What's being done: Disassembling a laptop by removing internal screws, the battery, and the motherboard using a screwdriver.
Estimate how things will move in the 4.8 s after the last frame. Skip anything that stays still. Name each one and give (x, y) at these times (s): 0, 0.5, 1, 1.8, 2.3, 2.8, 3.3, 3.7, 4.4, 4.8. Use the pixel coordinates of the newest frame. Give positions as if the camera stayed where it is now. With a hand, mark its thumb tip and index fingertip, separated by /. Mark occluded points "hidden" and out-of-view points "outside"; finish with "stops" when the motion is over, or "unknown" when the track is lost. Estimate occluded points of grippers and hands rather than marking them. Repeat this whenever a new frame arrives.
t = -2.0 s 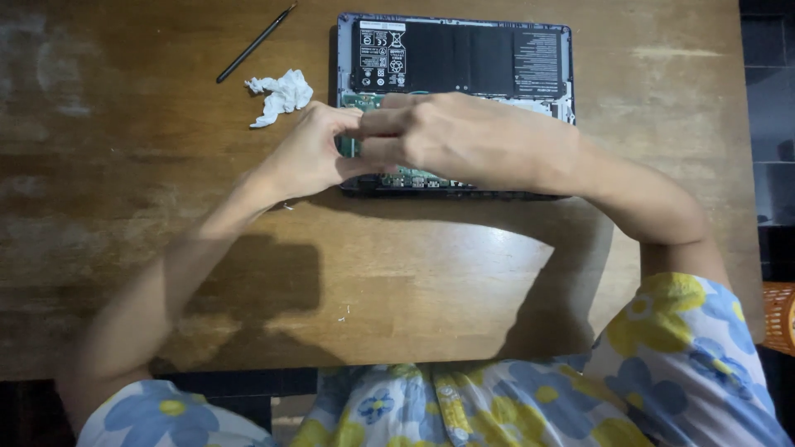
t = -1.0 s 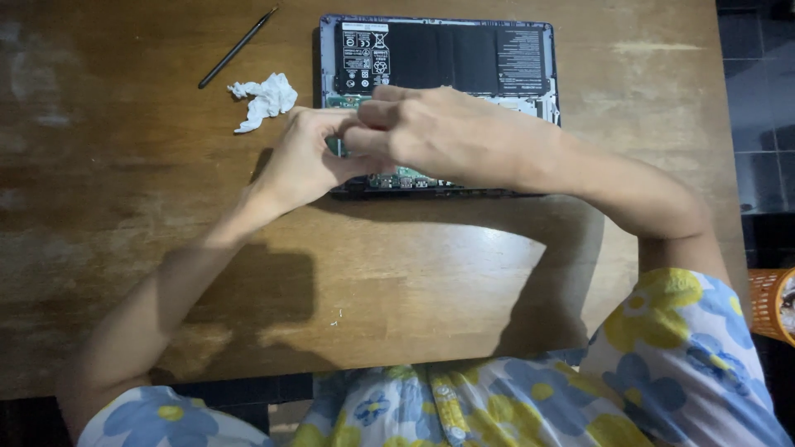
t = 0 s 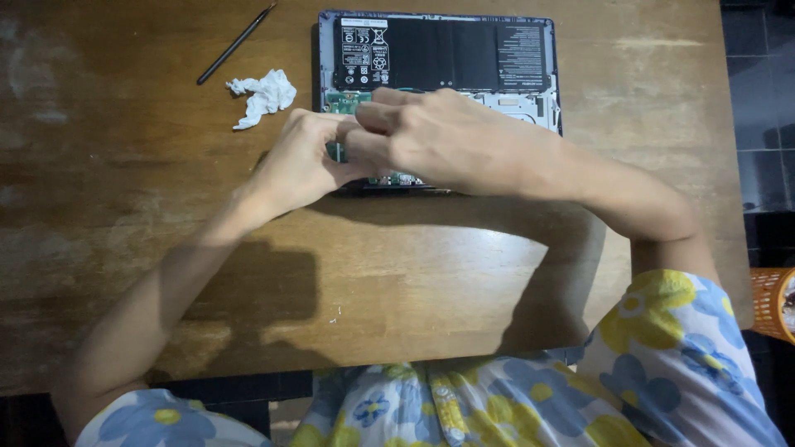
red-handled screwdriver: (377, 144) (377, 128) (411, 59) (385, 72) (286, 133) hidden hidden hidden (280, 148) (280, 148)
left hand: (384, 168)/(363, 165) (386, 163)/(385, 127) (355, 96)/(365, 78) (379, 96)/(378, 68) (284, 152)/(274, 149) (328, 123)/(319, 110) (362, 96)/(366, 97) (359, 88)/(365, 89) (316, 56)/(322, 42) (331, 61)/(333, 52)
right hand: (388, 148)/(378, 149) (378, 118)/(393, 110) (432, 40)/(433, 39) (392, 61)/(398, 40) (405, 84)/(404, 77) (389, 95)/(394, 88) (389, 92)/(396, 89) (390, 91)/(396, 89) (502, 79)/(525, 21) (524, 110)/(528, 16)

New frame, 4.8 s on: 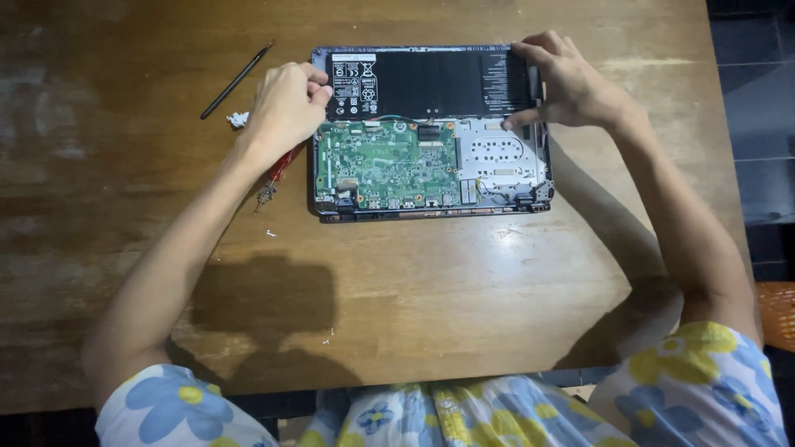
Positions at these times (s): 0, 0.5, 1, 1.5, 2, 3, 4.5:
flat black laptop battery: (430, 84) (429, 84) (429, 82) (434, 65) (387, 55) (189, 119) (203, 151)
crumpled white tissue: (238, 119) (238, 119) (238, 119) (238, 119) (238, 119) (244, 141) (282, 107)
thin black brush: (237, 79) (237, 79) (237, 79) (237, 79) (243, 73) (254, 60) (277, 67)
left hand: (325, 92)/(327, 83) (316, 93)/(328, 83) (337, 94)/(324, 81) (318, 90)/(320, 79) (230, 42)/(282, 78) (148, 85)/(139, 83) (206, 134)/(156, 119)
right hand: (513, 132)/(513, 43) (511, 127)/(510, 45) (508, 133)/(518, 44) (527, 47)/(523, 30) (503, 39)/(526, 47) (247, 153)/(223, 113) (439, 94)/(421, 69)

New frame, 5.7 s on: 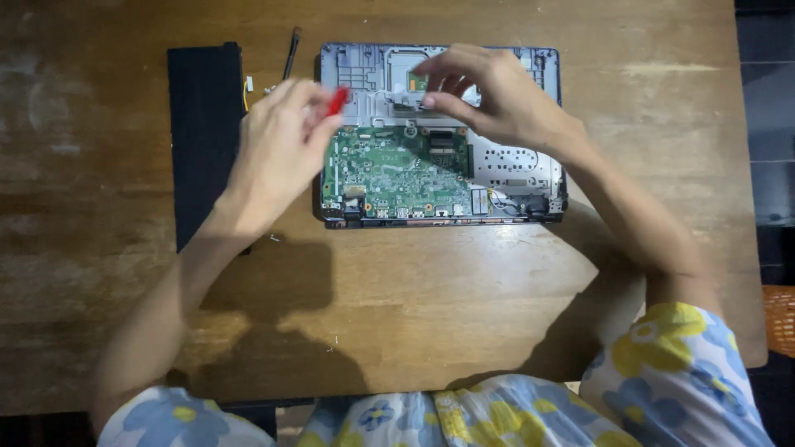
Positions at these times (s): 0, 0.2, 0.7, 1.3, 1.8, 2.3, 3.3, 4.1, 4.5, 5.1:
red-handled screwdriver: (330, 107) (432, 69) (427, 78) (420, 83) (417, 85) (406, 89) (412, 83) stops
left hand: (338, 119)/(332, 103) (424, 91)/(400, 63) (405, 102)/(412, 84) (401, 95)/(401, 88) (401, 97)/(399, 94) (409, 108)/(402, 111) (417, 93)/(419, 87) (408, 94)/(415, 82) stops
right hand: (423, 104)/(414, 77) (404, 90)/(396, 71) (413, 78)/(430, 72) (409, 79)/(427, 74) (408, 78)/(421, 73) (418, 71)/(393, 84) (407, 68)/(429, 61) (404, 67)/(422, 59) stops

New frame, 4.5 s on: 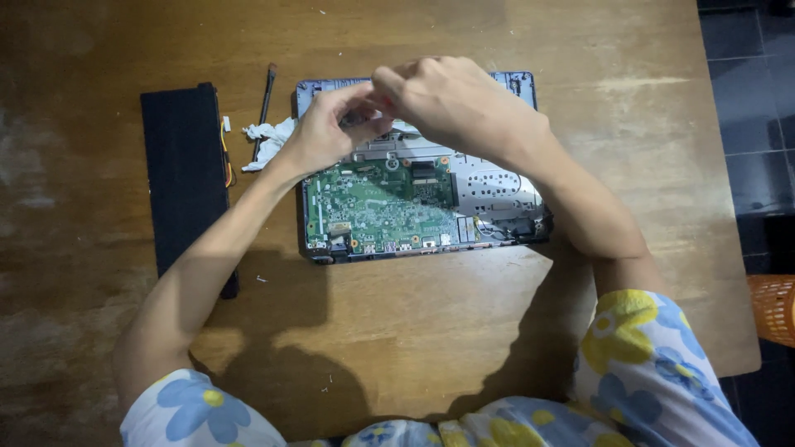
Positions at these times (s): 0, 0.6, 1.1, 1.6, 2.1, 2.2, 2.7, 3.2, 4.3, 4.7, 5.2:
red-handled screwdriver: (386, 110) (386, 115) (384, 111) (388, 110) (386, 115) (386, 118) (394, 93) (396, 80) (364, 118) (271, 176) (275, 234)
left hand: (386, 128)/(395, 109) (388, 129)/(392, 111) (387, 125)/(379, 128) (382, 122)/(387, 120) (388, 132)/(400, 107) (392, 131)/(385, 112) (374, 102)/(390, 93) (377, 102)/(387, 101) (365, 109)/(398, 106) (277, 168)/(269, 172) (280, 233)/(271, 220)
right hand: (387, 103)/(397, 94) (382, 105)/(392, 96) (377, 116)/(373, 95) (407, 98)/(369, 93) (384, 117)/(390, 106) (416, 93)/(384, 95) (405, 69)/(416, 74) (418, 58)/(419, 67) (394, 92)/(388, 106) (397, 157)/(392, 101) (451, 157)/(446, 141)

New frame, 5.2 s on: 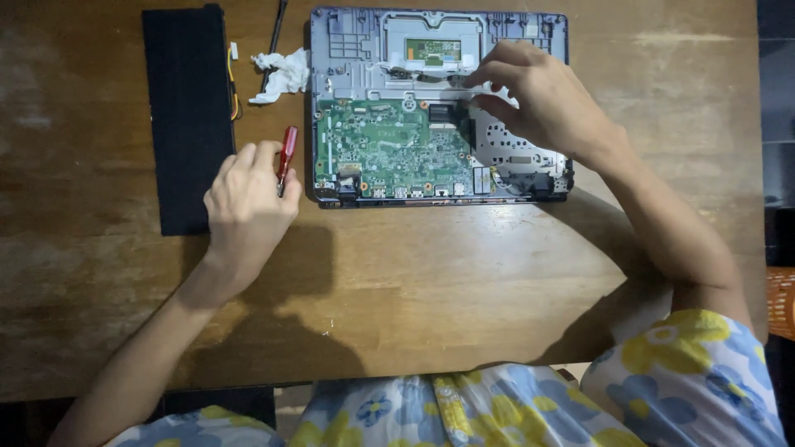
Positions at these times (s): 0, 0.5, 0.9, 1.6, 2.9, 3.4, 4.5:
left hand: (288, 175)/(279, 160) (320, 118)/(325, 93) (325, 129)/(327, 98) (350, 193)/(327, 90) (320, 114)/(324, 88) (355, 181)/(341, 158) (348, 188)/(342, 170)
right hand: (474, 102)/(471, 84) (466, 120)/(465, 101) (468, 166)/(463, 106) (480, 205)/(481, 167) (463, 130)/(455, 110) (458, 127)/(450, 109) (360, 191)/(370, 175)

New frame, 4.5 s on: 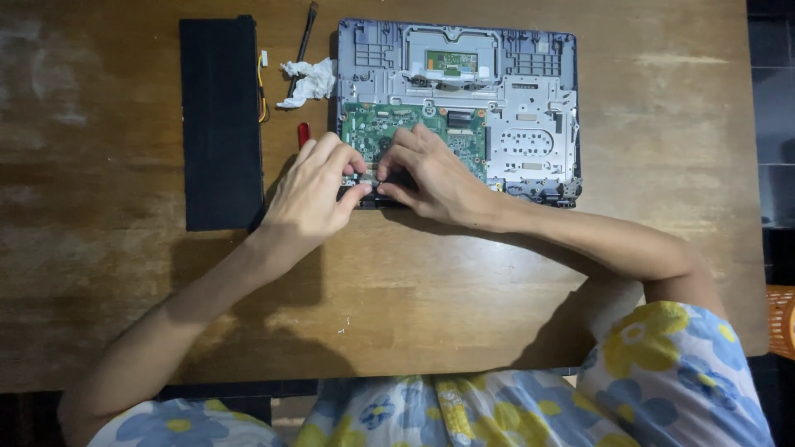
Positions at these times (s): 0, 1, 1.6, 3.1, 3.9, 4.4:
silver touchpad module: (451, 60) (450, 58) (451, 57) (304, 18) (230, 79) (254, 83)
left hand: (365, 189)/(361, 171) (422, 90)/(425, 64) (420, 64)/(422, 61) (266, 54)/(253, 12) (199, 101)/(177, 82) (221, 109)/(202, 100)
right hand: (378, 192)/(388, 176) (474, 84)/(479, 77) (486, 64)/(484, 68) (469, 105)/(469, 68) (460, 156)/(460, 79) (459, 161)/(458, 81)

